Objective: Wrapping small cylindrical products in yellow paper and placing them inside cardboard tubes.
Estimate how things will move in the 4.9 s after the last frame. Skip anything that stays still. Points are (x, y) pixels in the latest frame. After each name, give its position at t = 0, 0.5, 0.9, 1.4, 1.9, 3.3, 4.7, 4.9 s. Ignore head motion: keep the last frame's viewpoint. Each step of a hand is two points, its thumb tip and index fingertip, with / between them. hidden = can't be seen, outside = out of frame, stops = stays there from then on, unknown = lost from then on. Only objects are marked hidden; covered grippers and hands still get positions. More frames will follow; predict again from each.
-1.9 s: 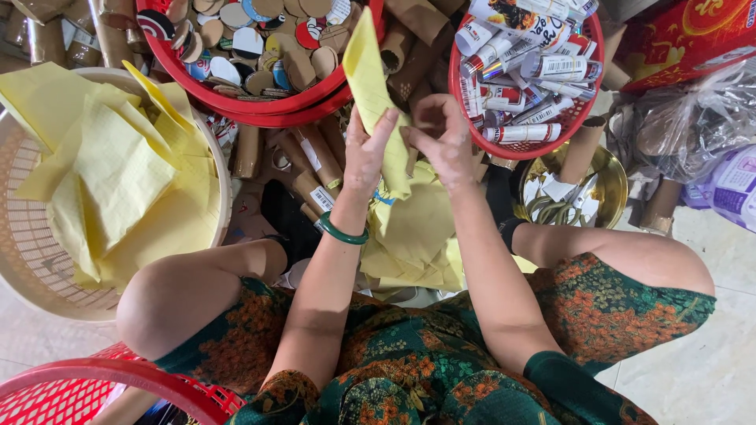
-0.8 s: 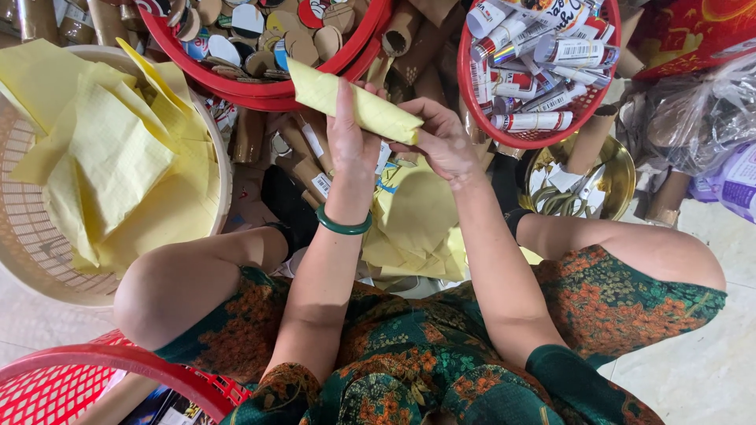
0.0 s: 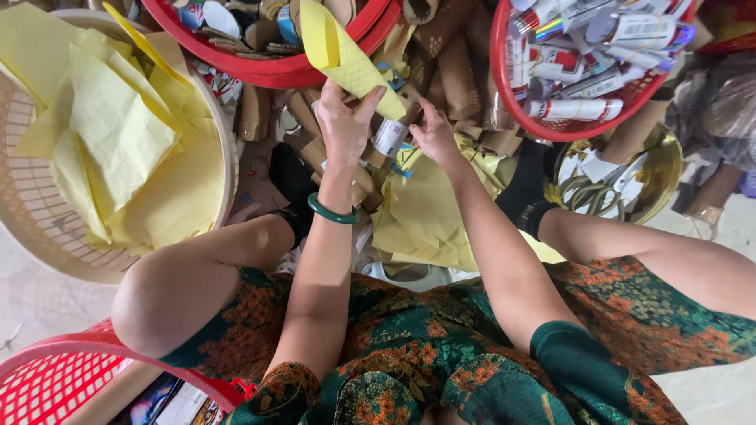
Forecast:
yellow paper-wrapped roll: (348, 61) (355, 62) (396, 88) (397, 96) (389, 132) (399, 139) hidden hidden
brown cardboard tube: (408, 106) (411, 130) (403, 140) (396, 146) (381, 152) (398, 153) (450, 84) (452, 87)
left hand: (381, 91)/(362, 72) (385, 83)/(366, 65) (405, 117)/(389, 90) (400, 126)/(387, 101) (398, 149)/(385, 110) (387, 140)/(392, 127) (415, 138)/(415, 130) (407, 132)/(409, 126)
right hand: (410, 128)/(419, 99) (394, 134)/(408, 101) (390, 147)/(408, 104) (387, 150)/(405, 109) (400, 138)/(400, 103) (402, 147)/(397, 129) (428, 131)/(439, 98) (434, 127)/(437, 110)

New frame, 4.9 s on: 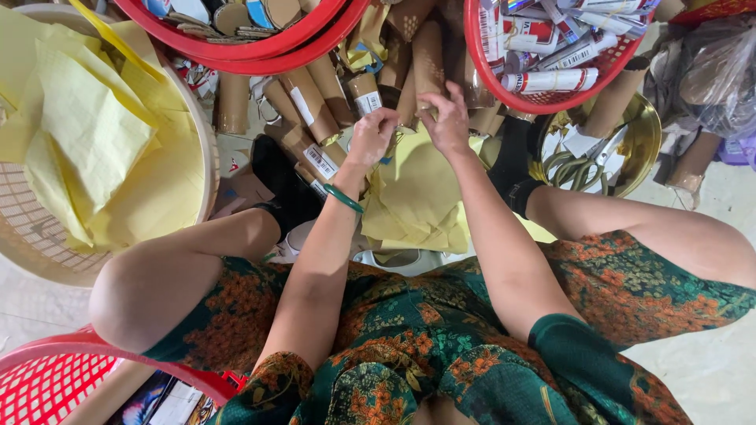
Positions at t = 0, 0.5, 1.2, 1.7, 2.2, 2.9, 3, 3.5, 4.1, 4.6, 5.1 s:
brown cardboard tube: (428, 65) (435, 79) stops
white printed cylindrical product: hidden hidden hidden outside (448, 54) (444, 103) (443, 113) (449, 69) (429, 81) (399, 97) (387, 125)
yellow wrapping paper sheet: (411, 192) (411, 192) (411, 192) (411, 192) (411, 192) (411, 192) (411, 192) (411, 192) (411, 192) (411, 192) (423, 175)
white barcode shipping label: hidden hidden hidden hidden hidden hidden hidden (497, 35) (535, 45) (536, 64) (536, 64)
left hand: (392, 119)/(393, 113) (386, 148)/(381, 138) (426, 105)/(425, 90) (454, 100)/(460, 80) (441, 66)/(442, 40) (459, 119)/(445, 82) (457, 140)/(446, 98) (432, 106)/(430, 40) (453, 95)/(426, 56) (413, 97)/(399, 77) (400, 132)/(387, 113)
right hand: (419, 113)/(421, 96) (432, 117)/(433, 109) (510, 37)/(519, 22) outside (461, 90)/(466, 53) (497, 54)/(503, 55) (520, 50)/(527, 48) (449, 85)/(458, 94) (555, 42)/(555, 53) (464, 82)/(466, 82) (387, 174)/(385, 174)

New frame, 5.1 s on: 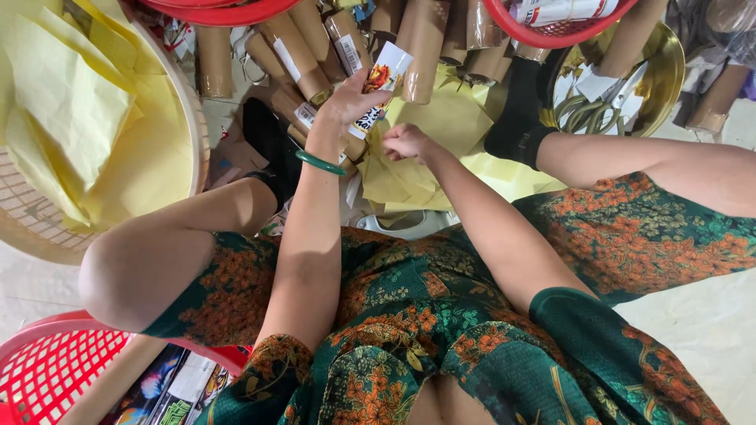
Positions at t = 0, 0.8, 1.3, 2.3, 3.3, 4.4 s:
white printed cylindrical product: (377, 90) (362, 53) (339, 25) (414, 20) outside outside
yellow wrapping paper sheet: (419, 142) (394, 148) (338, 9) outside outside outside
left hand: (391, 96)/(376, 76) (372, 57)/(358, 31) (344, 14)/outside (420, 22)/outside (418, 2)/outside (453, 37)/outside
right hand: (383, 144)/(381, 144) (389, 100)/(384, 89) (425, 31)/(418, 24) (503, 47)/(485, 35) (447, 34)/outside (475, 8)/outside

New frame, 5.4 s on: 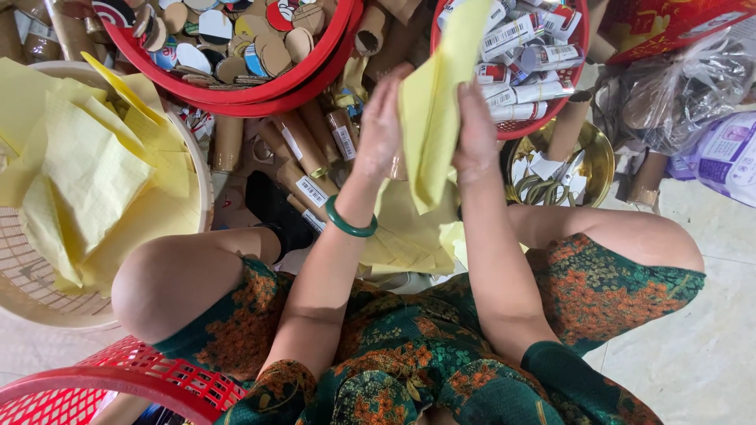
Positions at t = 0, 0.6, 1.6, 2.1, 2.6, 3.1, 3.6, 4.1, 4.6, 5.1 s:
brown cardboard tube: (397, 150) (397, 150) (397, 150) (397, 150) (397, 150) (393, 112) (387, 103) stops
yellow wrapping paper sheet: (437, 104) (411, 97) (383, 103) (374, 141) (448, 93) (510, 73) (429, 89) (426, 86) (437, 90) (450, 87)
brown cardboard tube: hidden hidden hidden hidden hidden hidden (396, 151) (398, 155) (407, 163) (406, 159)
left hand: (394, 81)/(399, 61) (420, 108)/(407, 83) (391, 118)/(381, 88) (369, 110)/(378, 110) (395, 148)/(377, 141) (409, 165)/(389, 122) (395, 169)/(386, 134) (418, 150)/(378, 106) (430, 156)/(414, 105) (437, 159)/(419, 106)
right hand: (464, 83)/(451, 61) (432, 106)/(425, 81) (409, 92)/(414, 77) (379, 127)/(363, 100) (421, 107)/(429, 84) (466, 91)/(466, 79) (416, 109)/(421, 93) (410, 101)/(428, 81) (429, 85)/(442, 62) (432, 79)/(455, 57)

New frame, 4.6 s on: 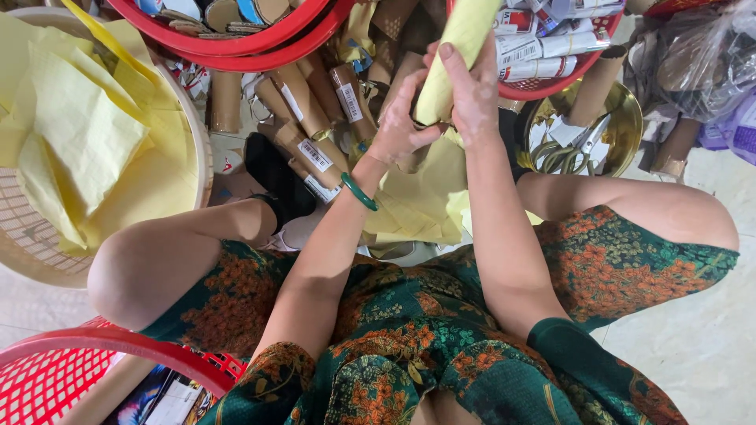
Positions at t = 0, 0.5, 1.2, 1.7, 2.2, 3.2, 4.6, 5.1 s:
yellow wrapping paper sheet: (456, 53) (471, 50) (461, 45) (435, 56) (422, 93) (403, 83) hidden hidden
brown cardboard tube: (418, 136) (417, 132) (406, 100) (401, 94) (409, 97) (403, 101) (397, 80) (397, 80)
white barcode shipping label: (519, 50) (519, 50) (519, 50) (519, 50) (519, 50) (519, 50) (509, 40) (436, 33)
left hand: (443, 128)/(428, 71) (451, 132)/(434, 72) (437, 110)/(409, 36) (434, 99)/(394, 25) (432, 112)/(419, 39) (416, 103)/(390, 35) (373, 126)/(356, 80) (442, 83)/(422, 31)
right hand: (447, 47)/(463, 21) (451, 41)/(479, 14) (427, 70)/(435, 39) (447, 54)/(445, 14) (429, 84)/(436, 69) (397, 100)/(412, 79) (485, 74)/(517, 26) (463, 58)/(454, 58)

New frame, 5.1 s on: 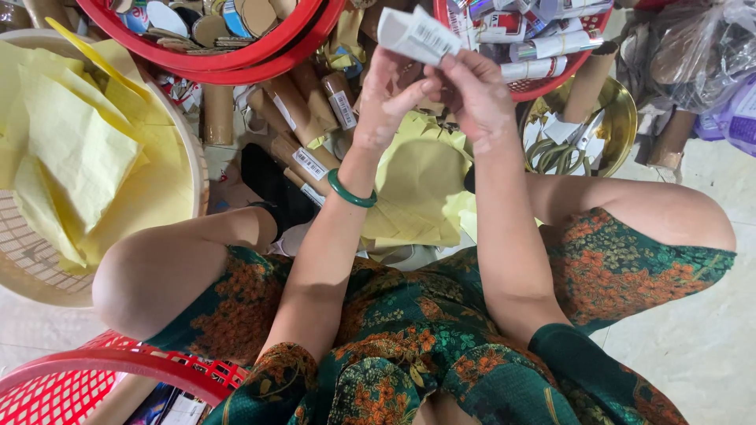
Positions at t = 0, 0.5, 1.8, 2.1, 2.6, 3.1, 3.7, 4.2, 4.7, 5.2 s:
brown cardboard tube: (385, 84) (385, 84) (385, 84) (385, 84) (385, 84) (385, 84) (390, 82) (400, 80) (380, 76) (382, 76)
white barcode shipping label: (418, 37) (382, 54) (381, 38) (420, 85) (422, 52) (334, 34) (451, 61) (467, 61) (406, 78) (402, 80)
white label backing paper: hidden hidden hidden hidden hidden (430, 107) (434, 187) stops
left hand: (430, 84)/(407, 34) (392, 59)/(396, 43) (397, 54)/(363, 7) (419, 75)/(418, 58) (403, 62)/(399, 57) (285, 29)/(289, 29) (390, 89)/(387, 78) (399, 104)/(374, 69) (360, 81)/(363, 68) (383, 88)/(377, 58)
right hand: (449, 59)/(441, 60) (430, 74)/(431, 78) (423, 82)/(424, 81) (428, 64)/(429, 67) (418, 65)/(423, 67) (462, 101)/(464, 97) (465, 63)/(473, 52) (490, 52)/(499, 45) (431, 67)/(433, 50) (426, 68)/(428, 51)

